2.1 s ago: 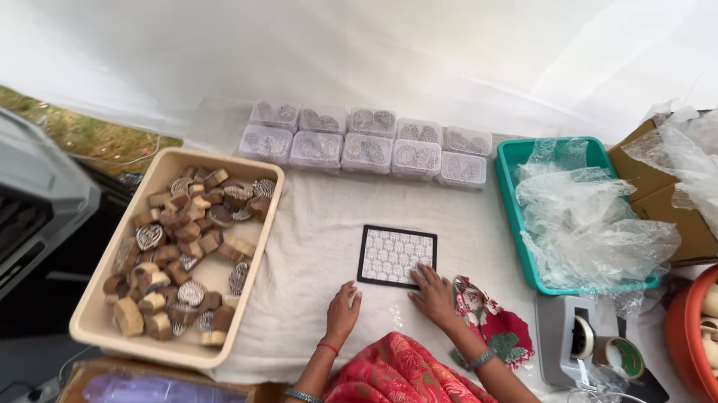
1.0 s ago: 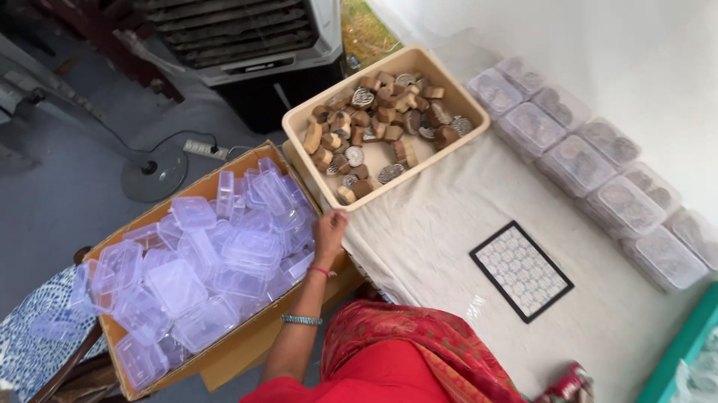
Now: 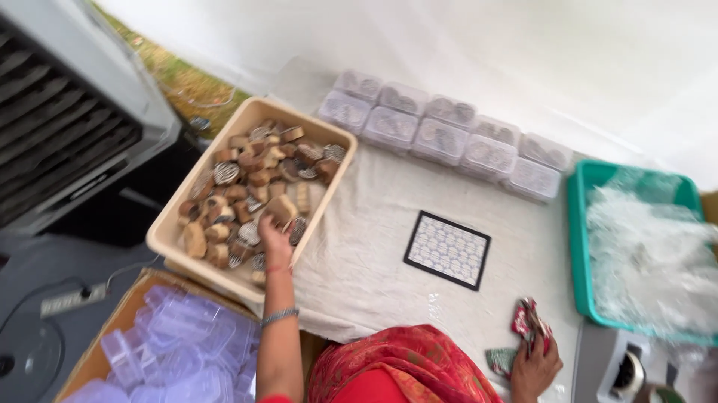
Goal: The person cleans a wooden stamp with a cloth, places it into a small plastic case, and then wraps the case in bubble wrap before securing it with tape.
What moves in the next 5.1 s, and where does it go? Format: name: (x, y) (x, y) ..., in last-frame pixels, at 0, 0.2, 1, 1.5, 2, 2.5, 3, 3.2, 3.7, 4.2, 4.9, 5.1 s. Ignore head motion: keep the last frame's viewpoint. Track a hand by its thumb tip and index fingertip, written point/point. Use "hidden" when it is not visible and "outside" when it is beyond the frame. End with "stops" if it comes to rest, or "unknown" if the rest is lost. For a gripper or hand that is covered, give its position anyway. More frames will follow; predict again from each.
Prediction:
red floral cloth: (523, 331) (523, 323) (448, 275) (445, 277) (480, 275) (473, 279) (460, 284) (468, 286) (465, 295) (466, 288) (474, 281) (481, 276)
round fan-patterned wooden stamp: (280, 209) (321, 235) (446, 264) (445, 266) (457, 278) (467, 276) (456, 260) (467, 270) (457, 263) (465, 270) (472, 262) (485, 270)
left hand: (267, 214)/(270, 209) (299, 222)/(310, 220) (417, 238)/(438, 244) (418, 244)/(434, 253) (420, 238)/(440, 252) (447, 251)/(455, 254) (425, 240)/(433, 242) (443, 256)/(441, 259) (438, 254)/(429, 250) (446, 264)/(438, 250) (452, 255)/(445, 243) (457, 265)/(455, 246)
right hand: (524, 338)/(541, 329) (531, 326)/(541, 313) (446, 264)/(451, 258) (437, 279)/(444, 270) (480, 254)/(487, 250) (472, 263)/(471, 249) (452, 276)/(458, 266) (476, 263)/(476, 255) (460, 283)/(462, 272) (470, 269)/(468, 260) (467, 259)/(476, 248) (485, 248)/(481, 250)

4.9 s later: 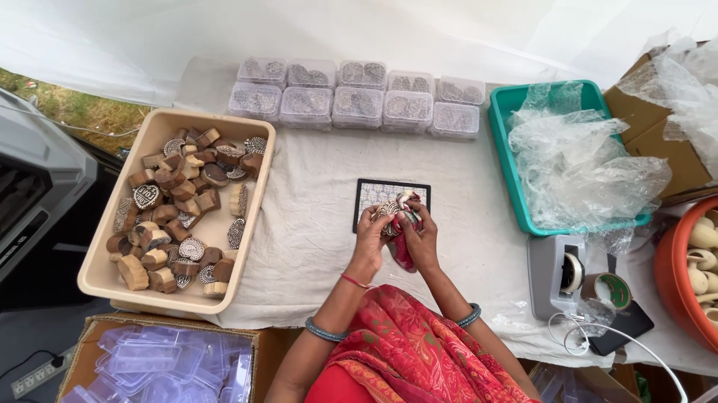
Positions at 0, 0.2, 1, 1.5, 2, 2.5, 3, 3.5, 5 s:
red floral cloth: (403, 233) (413, 226) (411, 230) (408, 235) (412, 231) (406, 249) (414, 222) (406, 237) (413, 255)
round fan-patterned wooden stamp: (388, 216) (395, 221) (397, 213) (390, 213) (392, 217) (372, 210) (392, 224) (389, 216) (478, 214)
left hand: (389, 213)/(382, 203) (392, 222)/(389, 204) (397, 222)/(382, 210) (385, 218)/(375, 210) (387, 222)/(381, 215) (367, 215)/(365, 212) (387, 217)/(385, 208) (382, 219)/(370, 216) (247, 251)/(246, 248)
right hand: (400, 213)/(407, 200) (418, 197)/(416, 200) (423, 204)/(415, 200) (411, 214)/(409, 205) (414, 214)/(414, 202) (406, 236)/(406, 226) (402, 207)/(407, 209) (405, 231)/(411, 215) (464, 216)/(485, 197)

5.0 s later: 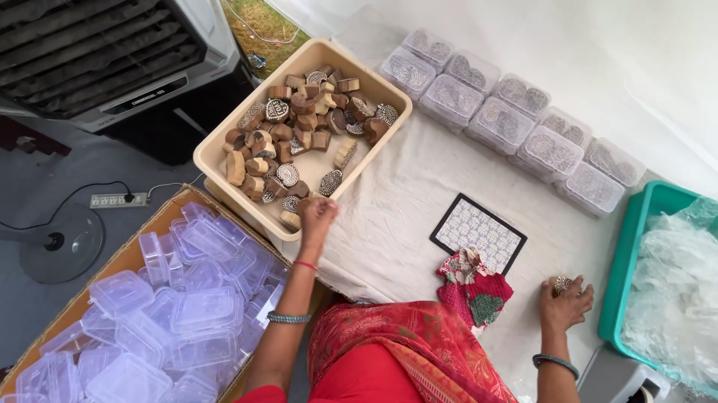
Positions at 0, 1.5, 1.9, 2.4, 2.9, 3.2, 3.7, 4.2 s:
red floral cloth: (472, 288) (494, 243) (499, 241) (484, 251) (485, 259) (495, 275) (475, 264) (501, 266)
round fan-patterned wooden stamp: (562, 287) (593, 284) stops
oblong carved wooden stamp: (344, 152) (475, 244) (473, 242) (471, 233) (474, 238) (476, 247) (482, 240) (480, 260)
left hand: (334, 205)/(334, 202) (475, 237)/(489, 235) (474, 240)/(482, 230) (462, 232)/(473, 221) (465, 233)/(477, 224) (471, 230)/(483, 244) (473, 225)/(487, 240) (497, 243)/(491, 250)
right hand: (547, 281)/(580, 274) (483, 270)/(493, 255) (491, 253)/(501, 241) (479, 265)/(484, 254) (477, 276)/(479, 262) (512, 261)/(519, 254) (487, 264)/(493, 257) (513, 253)/(513, 242)

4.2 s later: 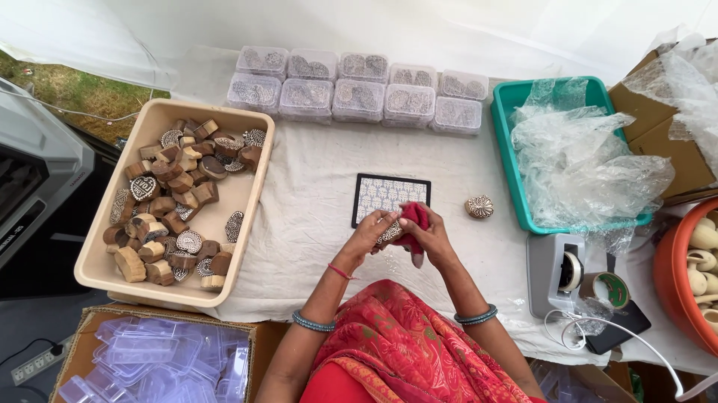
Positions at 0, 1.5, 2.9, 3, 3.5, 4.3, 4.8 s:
red floral cloth: (414, 227) (399, 209) (416, 195) (412, 187) (424, 223) (426, 215) (410, 250)
oblong carved wooden stamp: (389, 233) (383, 218) (388, 211) (391, 214) (408, 228) (405, 237) (386, 213)
left hand: (394, 212)/(396, 219) (372, 207)/(383, 207) (399, 221)/(399, 212) (402, 227)/(397, 210) (414, 245)/(409, 213) (409, 225)/(409, 200) (390, 219)/(382, 194)
right hand: (408, 215)/(406, 204) (395, 214)/(394, 198) (419, 190)/(424, 180) (408, 205)/(411, 193) (425, 204)/(422, 202) (418, 208)/(419, 206) (421, 237)/(422, 223)

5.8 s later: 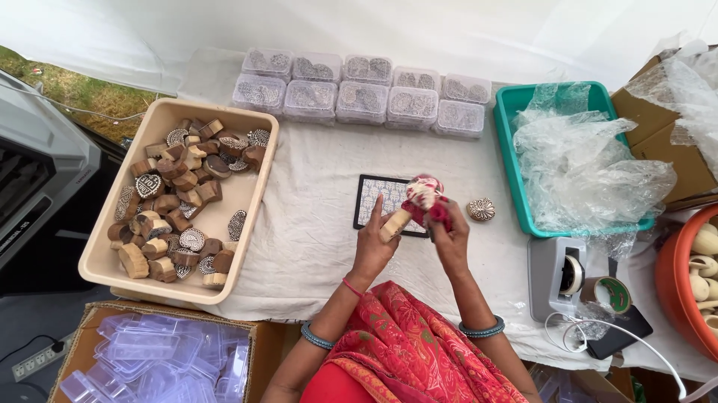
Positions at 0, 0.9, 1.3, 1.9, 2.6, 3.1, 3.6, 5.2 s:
red floral cloth: (425, 200) (421, 222) (449, 227) (420, 235) (404, 217) (425, 246) stops
oblong carved wooden stamp: (394, 225) (400, 228) (394, 226) (396, 228) (379, 213) (405, 231) (472, 194) (447, 186)
left hand: (399, 235)/(378, 192) (407, 240)/(396, 205) (397, 227)/(395, 209) (389, 218)/(402, 216) (379, 216)/(375, 209) (399, 235)/(397, 228) (380, 249)/(383, 244) (371, 262)/(372, 258)
right hand: (429, 215)/(431, 202) (426, 235)/(419, 214) (460, 235)/(454, 224) (423, 221)/(416, 210) (411, 255)/(403, 238) (399, 251)/(410, 218) (458, 207)/(466, 199) unknown

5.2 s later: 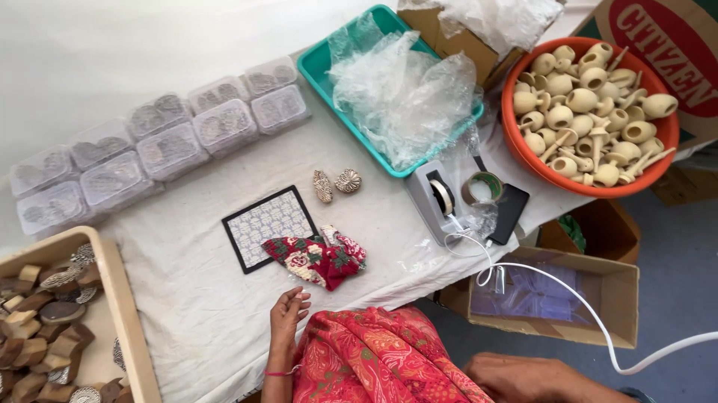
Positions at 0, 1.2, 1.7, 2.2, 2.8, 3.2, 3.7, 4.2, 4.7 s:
red floral cloth: (317, 257) (317, 257) (317, 257) (317, 257) (317, 257) (317, 257) (317, 257) (317, 257) (327, 244)
small translucent plastic case: hidden hidden hidden outside outside outside outside outside (250, 285)
left hand: (299, 294)/(301, 287) (286, 248)/(269, 232) (288, 248)/(271, 235) (199, 373)/(190, 363) outside outside outside outside/(147, 376) (218, 284)/(252, 257)

